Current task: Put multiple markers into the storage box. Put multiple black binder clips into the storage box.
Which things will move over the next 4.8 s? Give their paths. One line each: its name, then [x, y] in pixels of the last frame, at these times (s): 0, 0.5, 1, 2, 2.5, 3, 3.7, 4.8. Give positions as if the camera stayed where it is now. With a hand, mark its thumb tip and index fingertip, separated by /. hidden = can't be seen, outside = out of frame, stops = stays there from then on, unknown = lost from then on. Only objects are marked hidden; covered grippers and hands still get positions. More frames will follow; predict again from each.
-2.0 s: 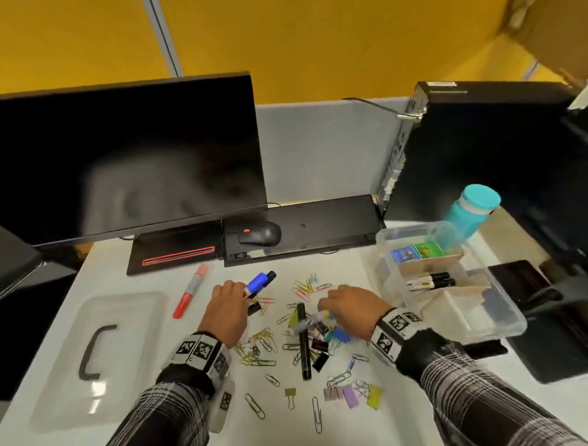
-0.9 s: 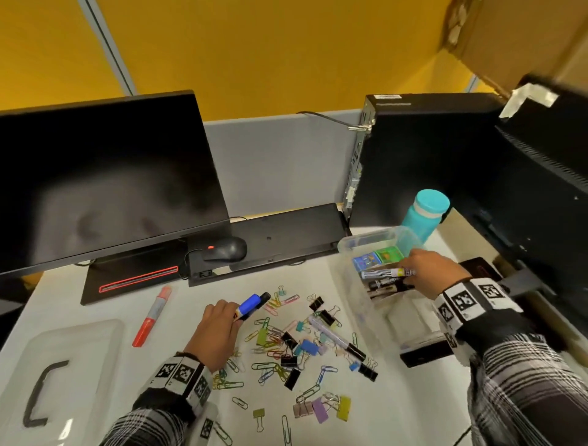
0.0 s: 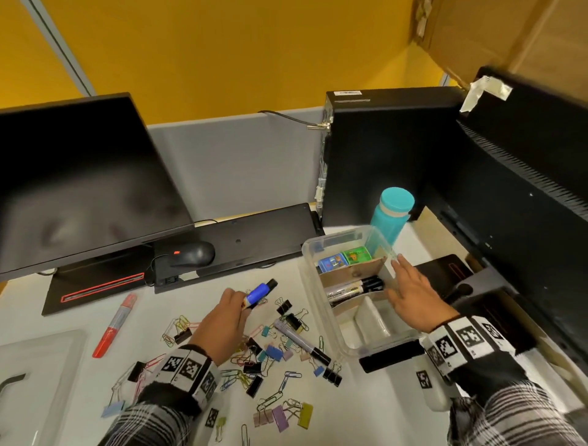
blue-capped marker bunched with a black one: [256, 295] [365, 280] [367, 284] [358, 281] stops
grey marker with black cap: [301, 341] hidden hidden [283, 334] [257, 289] [339, 275] hidden hidden
red marker: [115, 326] [115, 326] [115, 326] [119, 317] [132, 315] [129, 314] [270, 280] hidden
left hand: [251, 306]/[250, 303] [353, 280]/[353, 266] [365, 273]/[363, 265] [132, 339]/[124, 320] [128, 333]/[121, 319] [117, 327]/[115, 316] [260, 287]/[264, 265] [230, 333]/[237, 319]
right hand: [384, 288]/[387, 256] [385, 284]/[396, 257] [388, 286]/[397, 260] [291, 347]/[293, 331] [263, 294]/[246, 281] [353, 283]/[340, 267] [387, 284]/[396, 261] [296, 303]/[290, 283]

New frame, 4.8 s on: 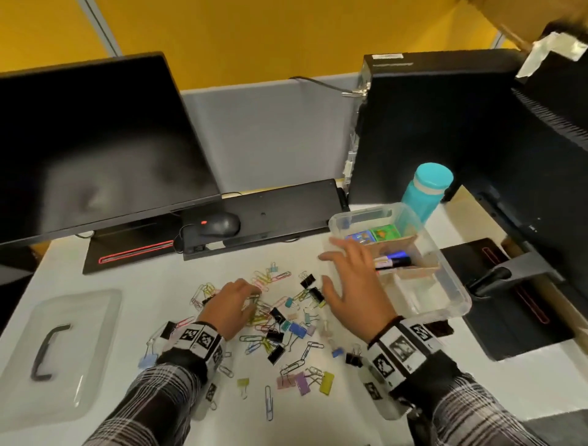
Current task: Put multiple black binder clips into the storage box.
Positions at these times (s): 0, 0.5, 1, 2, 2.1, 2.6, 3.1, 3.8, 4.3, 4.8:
black binder clip: [316, 294] [315, 303] [315, 313] hidden hidden hidden hidden hidden hidden hidden
black binder clip: [308, 280] [308, 280] [308, 280] [308, 280] [308, 280] [308, 280] [308, 280] [308, 280] [308, 280] [291, 276]
black binder clip: [277, 315] [277, 315] [277, 315] [278, 317] [279, 316] [252, 308] [257, 308] hidden hidden hidden
black binder clip: [275, 337] [275, 337] [275, 337] [275, 337] [275, 337] [268, 316] [270, 316] stops
lime green binder clip: hidden [255, 313] [237, 309] hidden hidden hidden hidden hidden [374, 302] [374, 302]
left hand: [255, 301]/[262, 289] [253, 315]/[260, 298] [242, 314]/[246, 301] [282, 321]/[281, 310] [282, 318]/[281, 310] [245, 299]/[244, 301] [252, 299]/[251, 301] [393, 300]/[392, 287] [301, 268]/[308, 264] [296, 301]/[320, 279]
right hand: [324, 275]/[319, 256] [314, 328]/[304, 296] [309, 314]/[311, 306] [305, 327]/[317, 333] [302, 321]/[314, 336] [365, 264]/[378, 281] [391, 272]/[383, 280] [430, 275]/[444, 252] [405, 270]/[411, 245] [347, 351]/[340, 343]

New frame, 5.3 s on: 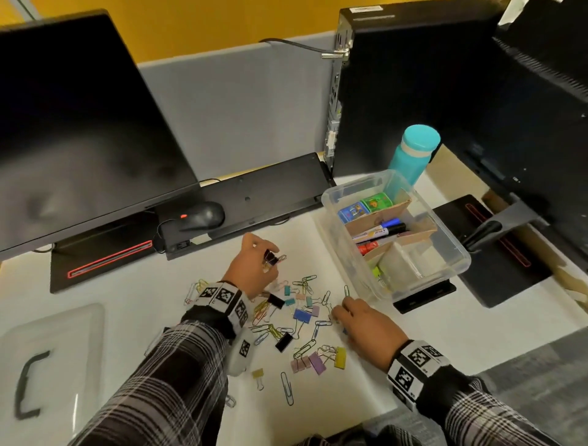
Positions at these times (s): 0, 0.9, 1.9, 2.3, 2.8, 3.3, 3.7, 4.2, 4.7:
black binder clip: [270, 257] hidden [258, 285] [397, 266] [389, 281] hidden hidden hidden hidden
black binder clip: [276, 301] [277, 300] [273, 280] hidden hidden hidden hidden hidden hidden
blue binder clip: [301, 315] [301, 315] [301, 315] [301, 315] [301, 315] [305, 315] [287, 301] [257, 291] hidden
small blue binder clip: [346, 329] [346, 329] [346, 329] [346, 329] [346, 329] hidden hidden hidden [318, 295]
left hand: [276, 265]/[278, 249] [284, 300]/[268, 284] [279, 286]/[272, 272] [399, 273]/[403, 250] [348, 240]/[357, 226] [311, 324]/[307, 303] [292, 311]/[286, 298] [257, 294]/[259, 287] [293, 306]/[291, 292]
right hand: [354, 341]/[336, 320] [325, 310]/[335, 304] [424, 227]/[415, 221] [436, 237]/[438, 216] [420, 242]/[418, 217] [342, 324]/[340, 310] [324, 313]/[327, 313] [313, 307]/[318, 303] [314, 280]/[313, 290]

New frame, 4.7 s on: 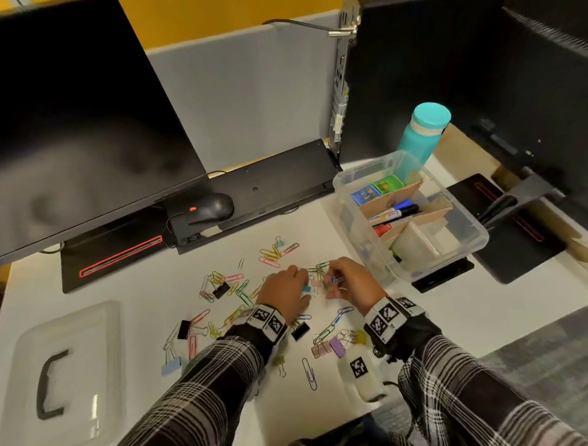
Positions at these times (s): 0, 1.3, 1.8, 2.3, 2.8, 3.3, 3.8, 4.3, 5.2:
black binder clip: [300, 331] [300, 331] [300, 331] [300, 331] [300, 331] [300, 331] [300, 331] [301, 331] [288, 296]
left hand: [310, 292]/[307, 279] [306, 275]/[302, 268] [398, 250]/[396, 238] [418, 240]/[412, 230] [300, 276]/[303, 264] [294, 281]/[298, 264] [280, 305]/[287, 311] [297, 333]/[312, 316] [274, 258]/[280, 262]
right hand: [330, 265]/[330, 274] [389, 239]/[392, 236] [440, 215]/[443, 197] [438, 218]/[438, 202] [344, 276]/[337, 274] [327, 298]/[322, 294] [338, 297]/[329, 292] [343, 364]/[327, 334] [398, 246]/[386, 243]

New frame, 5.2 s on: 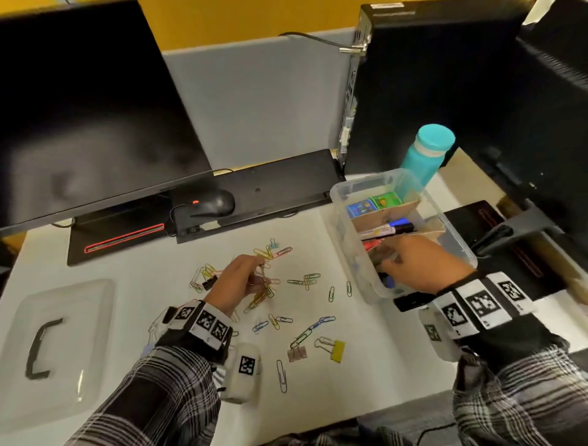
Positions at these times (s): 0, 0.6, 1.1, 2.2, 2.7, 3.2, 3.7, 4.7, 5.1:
black binder clip: [270, 297] [261, 268] [377, 259] hidden hidden hidden hidden hidden hidden
yellow binder clip: [337, 351] [337, 351] [337, 351] [335, 351] [327, 323] [264, 323] hidden hidden [392, 281]
pink binder clip: [297, 353] [297, 353] hidden hidden [290, 335] hidden hidden hidden hidden
mint green binder clip: [166, 353] [166, 353] [166, 353] [166, 353] [166, 353] [166, 353] [163, 355] [253, 294] [317, 276]
left hand: [261, 258]/[267, 263] [266, 239]/[270, 245] [382, 267]/[377, 245] [309, 349]/[308, 328] [298, 336]/[303, 323] [162, 287]/[173, 289] [166, 372]/[170, 343] [255, 301]/[257, 291] [325, 283]/[322, 268]
right hand: [383, 261]/[373, 258] [299, 278]/[299, 275] [421, 242]/[429, 220] [325, 346]/[327, 326] [316, 330]/[322, 298] [261, 322]/[255, 321] [240, 372]/[258, 342] [372, 248]/[388, 251] [427, 228]/[422, 221]

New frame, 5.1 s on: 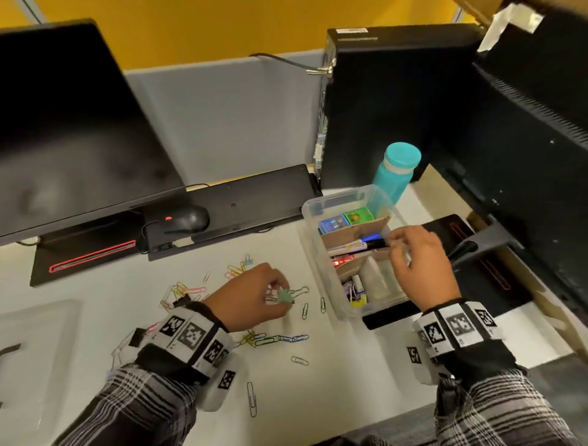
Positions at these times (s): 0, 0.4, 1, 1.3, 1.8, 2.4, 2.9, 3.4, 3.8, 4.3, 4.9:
black binder clip: [181, 301] [181, 301] [181, 301] [181, 301] [181, 301] [181, 301] [181, 301] [183, 314] [205, 299] [264, 247] hidden
black binder clip: [138, 337] [138, 337] [138, 337] [138, 337] [138, 337] [138, 337] [138, 337] [135, 342] [129, 327] [130, 314] [139, 323]
mint green binder clip: [285, 295] [316, 295] [366, 294] hidden hidden hidden hidden hidden hidden hidden hidden
left hand: [293, 303]/[291, 287] [357, 304]/[356, 282] [327, 266]/[341, 256] [214, 285]/[225, 274] [126, 369]/[125, 339] [120, 368]/[128, 360] [103, 331]/[120, 313] [135, 359]/[139, 337] [133, 335]/[132, 315] [135, 323]/[132, 303] [145, 332]/[144, 311]
right hand: [394, 245]/[389, 238] [406, 247]/[408, 224] [399, 248]/[406, 226] [337, 249]/[340, 227] [186, 325]/[185, 320] [190, 322]/[181, 317] [202, 295]/[198, 294] [168, 317]/[191, 288] [201, 291]/[196, 300] [258, 246]/[257, 247] [245, 265]/[252, 265]

